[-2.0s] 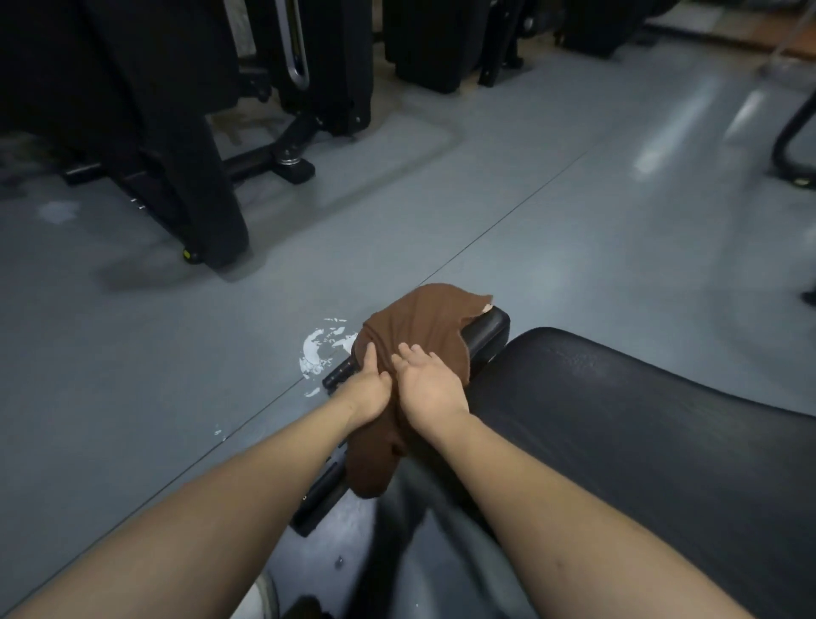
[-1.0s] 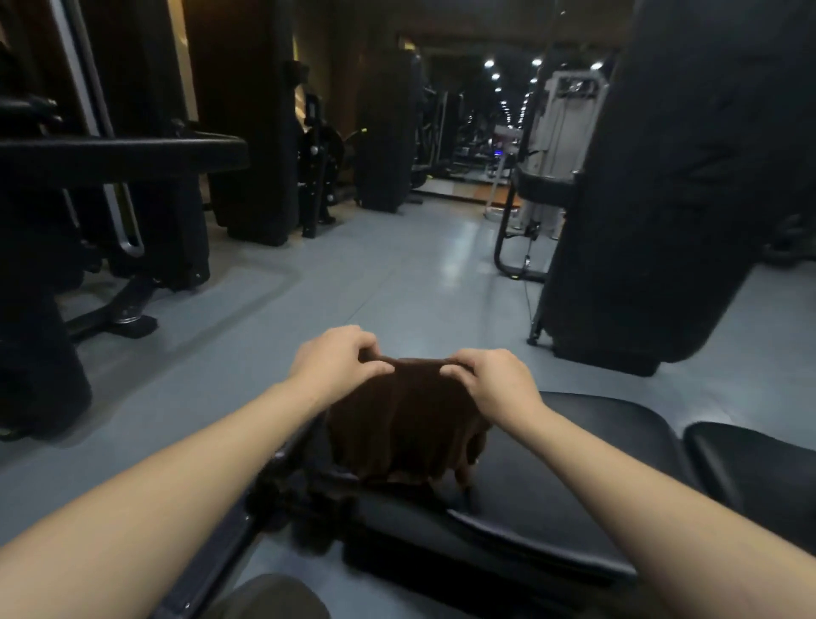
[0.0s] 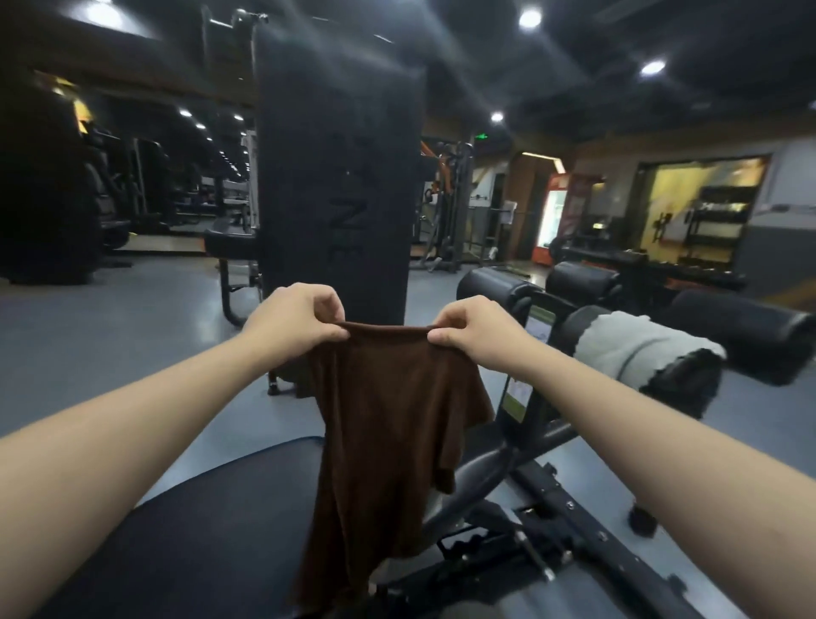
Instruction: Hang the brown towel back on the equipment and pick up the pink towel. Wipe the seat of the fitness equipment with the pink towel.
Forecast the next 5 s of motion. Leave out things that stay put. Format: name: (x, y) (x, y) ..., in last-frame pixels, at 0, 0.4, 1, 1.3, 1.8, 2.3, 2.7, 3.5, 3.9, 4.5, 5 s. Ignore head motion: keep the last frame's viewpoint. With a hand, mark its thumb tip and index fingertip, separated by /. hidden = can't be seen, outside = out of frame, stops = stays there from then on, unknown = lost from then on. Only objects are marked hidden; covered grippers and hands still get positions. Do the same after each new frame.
brown towel: (385, 440) (485, 354) (563, 365) (566, 340) stops
pink towel with pale gray reverse: (637, 347) (637, 347) (637, 347) (639, 345) (705, 363) (519, 399) (399, 447) (422, 489) (408, 498) (387, 474) (386, 450)
left hand: (350, 334)/(341, 328) (453, 259)/(455, 254) (596, 306)/(597, 293) (646, 343)/(645, 328) (674, 346)/(660, 345) (481, 362)/(487, 364) (369, 461)/(375, 438) (376, 463)/(380, 457) (361, 492)/(363, 480) (334, 514)/(333, 486) (334, 513)/(333, 488)
right hand: (427, 333)/(429, 338) (532, 268)/(523, 270) (639, 308)/(643, 316) (654, 345)/(671, 338) (687, 306)/(696, 312) (559, 372)/(573, 354) (420, 473)/(418, 439) (452, 450)/(448, 450) (401, 506)/(396, 485) (372, 490)/(362, 461) (359, 463)/(357, 437)

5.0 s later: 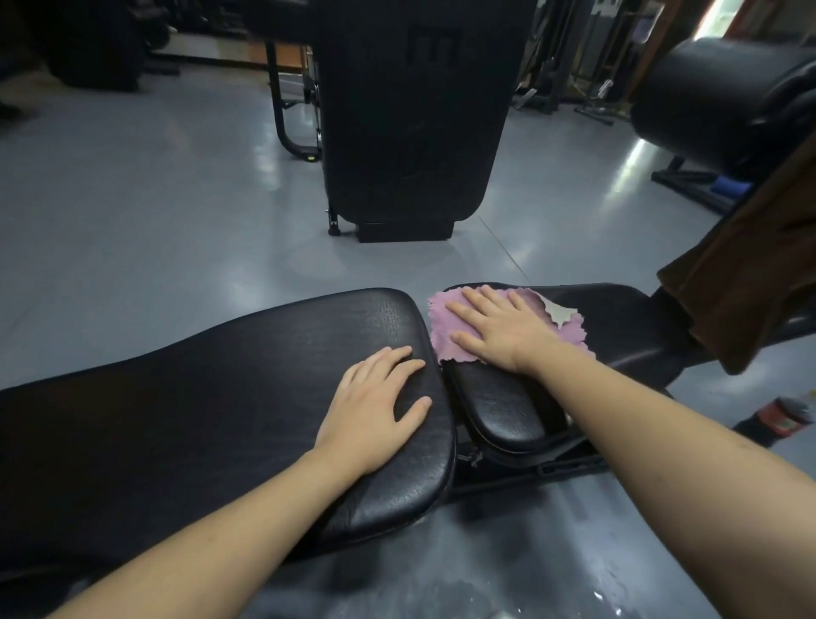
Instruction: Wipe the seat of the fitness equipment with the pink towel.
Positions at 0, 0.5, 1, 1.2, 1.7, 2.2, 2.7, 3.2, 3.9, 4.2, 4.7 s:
pink towel with pale gray reverse: (500, 324) (514, 390) (503, 358) (505, 349) (567, 362) (605, 329) (551, 369) (570, 354) (527, 373) (504, 340) (505, 299)
right hand: (454, 333)/(450, 298) (485, 415)/(473, 356) (461, 374)/(458, 324) (460, 355)/(467, 313) (552, 368)/(557, 328) (580, 328)/(584, 299) (536, 376)/(535, 338) (538, 360)/(531, 324) (487, 390)/(481, 340) (453, 350)/(450, 310) (467, 291)/(483, 281)

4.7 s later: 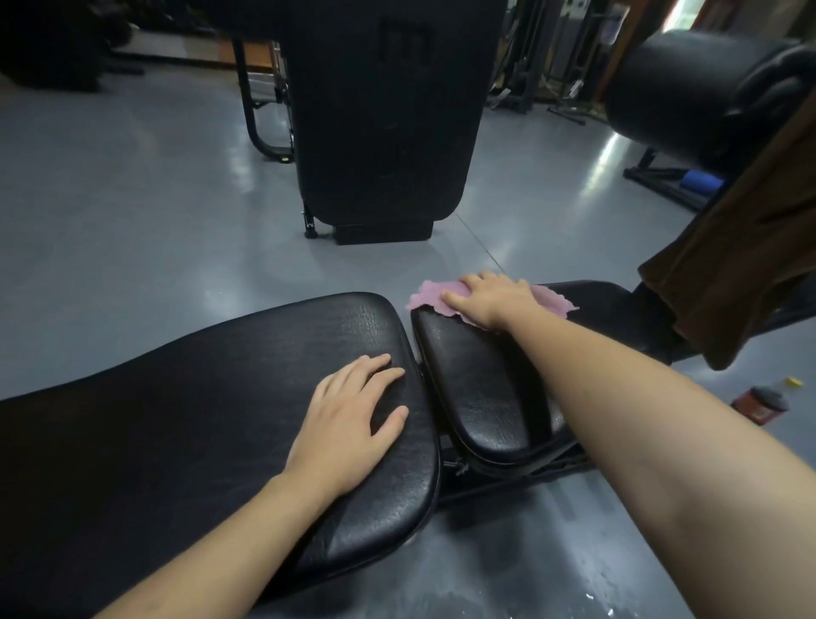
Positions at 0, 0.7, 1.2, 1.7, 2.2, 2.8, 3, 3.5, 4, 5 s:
pink towel with pale gray reverse: (487, 299) (599, 301) (615, 370) (580, 392) (617, 376) (540, 417) (527, 420) (496, 382) (460, 329) (568, 320)
right hand: (447, 292)/(464, 281) (578, 285)/(603, 280) (599, 360)/(657, 359) (552, 376)/(621, 377) (603, 356)/(670, 385) (511, 438)/(537, 378) (490, 458)/(514, 383) (435, 426)/(439, 338) (421, 379)/(400, 312) (509, 317)/(525, 287)

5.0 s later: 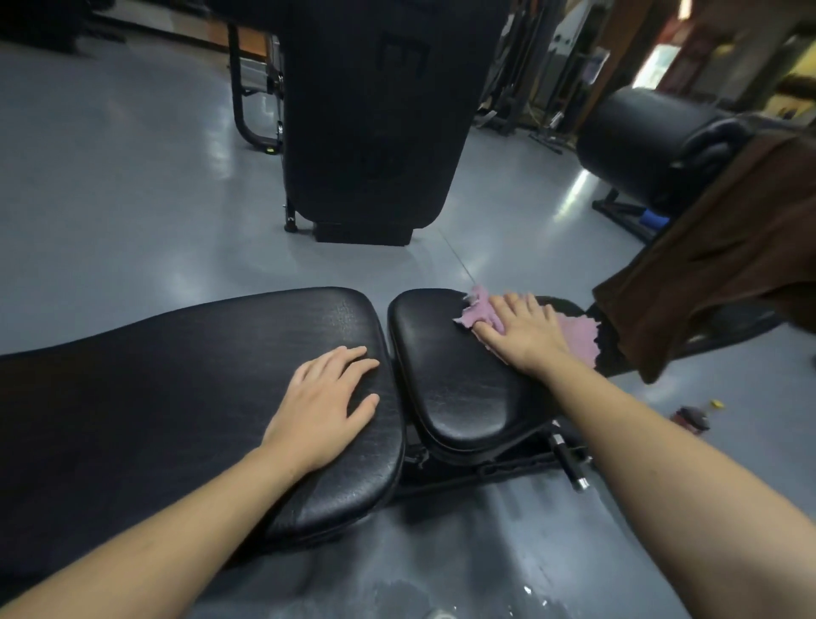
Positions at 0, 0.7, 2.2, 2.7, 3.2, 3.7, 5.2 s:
pink towel with pale gray reverse: (529, 329) (549, 334) (483, 371) (464, 413) (355, 451) (259, 535) (319, 430)
left hand: (374, 393)/(374, 361) (372, 394)/(374, 360) (373, 396)/(374, 363) (376, 380)/(375, 360) (330, 413)/(337, 401) (181, 503)/(172, 511) (370, 421)/(364, 371)
right hand: (478, 322)/(494, 297) (507, 324)/(515, 298) (437, 375)/(442, 331) (403, 424)/(407, 358) (386, 450)/(371, 391) (332, 493)/(348, 494) (420, 405)/(431, 363)

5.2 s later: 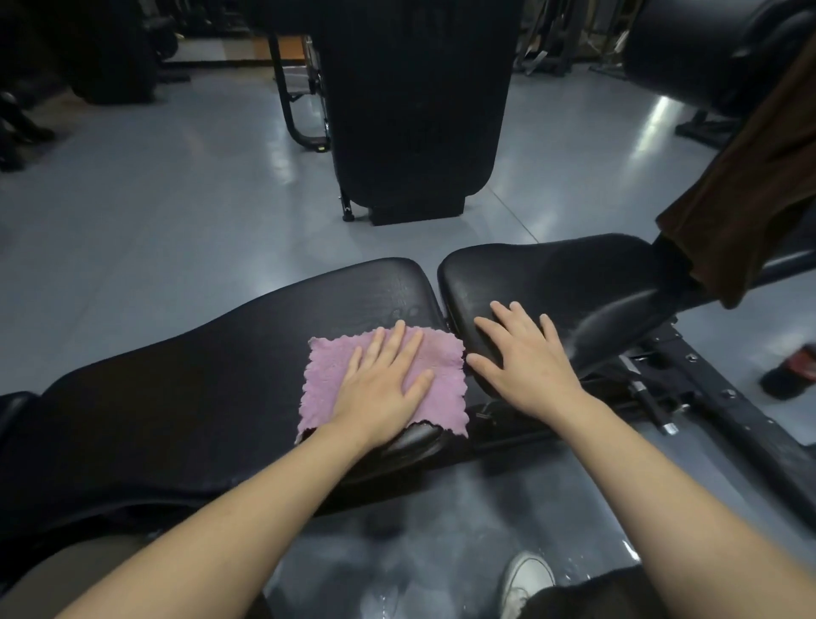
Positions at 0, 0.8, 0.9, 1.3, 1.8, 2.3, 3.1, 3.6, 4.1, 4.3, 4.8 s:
pink towel with pale gray reverse: (383, 380) (388, 338) (389, 360) (386, 416) (405, 388) (389, 398) (252, 448) (173, 457) (108, 462) (78, 468) (44, 482)
left hand: (426, 369)/(417, 327) (434, 329)/(428, 294) (435, 355)/(433, 314) (449, 435)/(443, 367) (469, 391)/(450, 328) (455, 436)/(441, 354) (296, 495)/(297, 405) (212, 506)/(220, 416) (159, 498)/(156, 413) (131, 503)/(128, 418) (80, 496)/(66, 434)
right hand: (471, 351)/(480, 313) (465, 336)/(472, 300) (468, 336)/(474, 301) (468, 340)/(476, 304) (469, 336)/(476, 303) (442, 342)/(448, 311) (303, 404)/(304, 366) (233, 433)/(259, 388) (175, 471)/(208, 415) (180, 469)/(214, 417) (171, 468)/(192, 406)

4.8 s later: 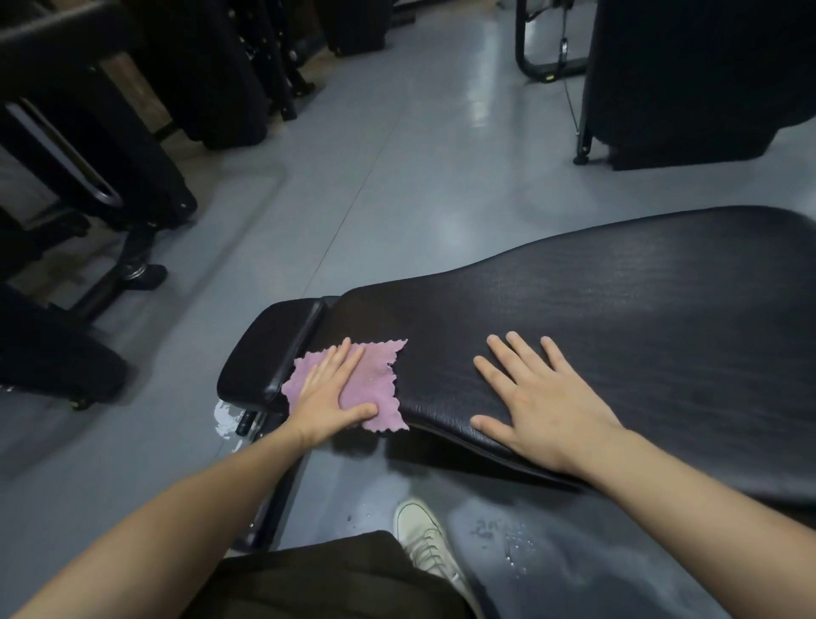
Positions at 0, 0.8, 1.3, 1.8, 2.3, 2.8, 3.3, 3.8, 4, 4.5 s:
pink towel with pale gray reverse: (349, 383) (363, 309) (451, 286) (549, 268) (685, 237) (762, 265) (785, 418) (663, 313) (624, 319) (427, 373)
left hand: (375, 404)/(361, 345) (392, 304)/(358, 288) (492, 279)/(465, 268) (604, 275)/(570, 232) (766, 239)/(707, 203) outside outside (750, 328)/(730, 270) (708, 350)/(679, 283) (481, 399)/(460, 328)
right hand: (475, 415)/(480, 352) (475, 424)/(489, 374) (473, 416)/(478, 349) (478, 412)/(478, 355) outside outside outside outside (731, 340)/(738, 280) (492, 381)/(496, 325)

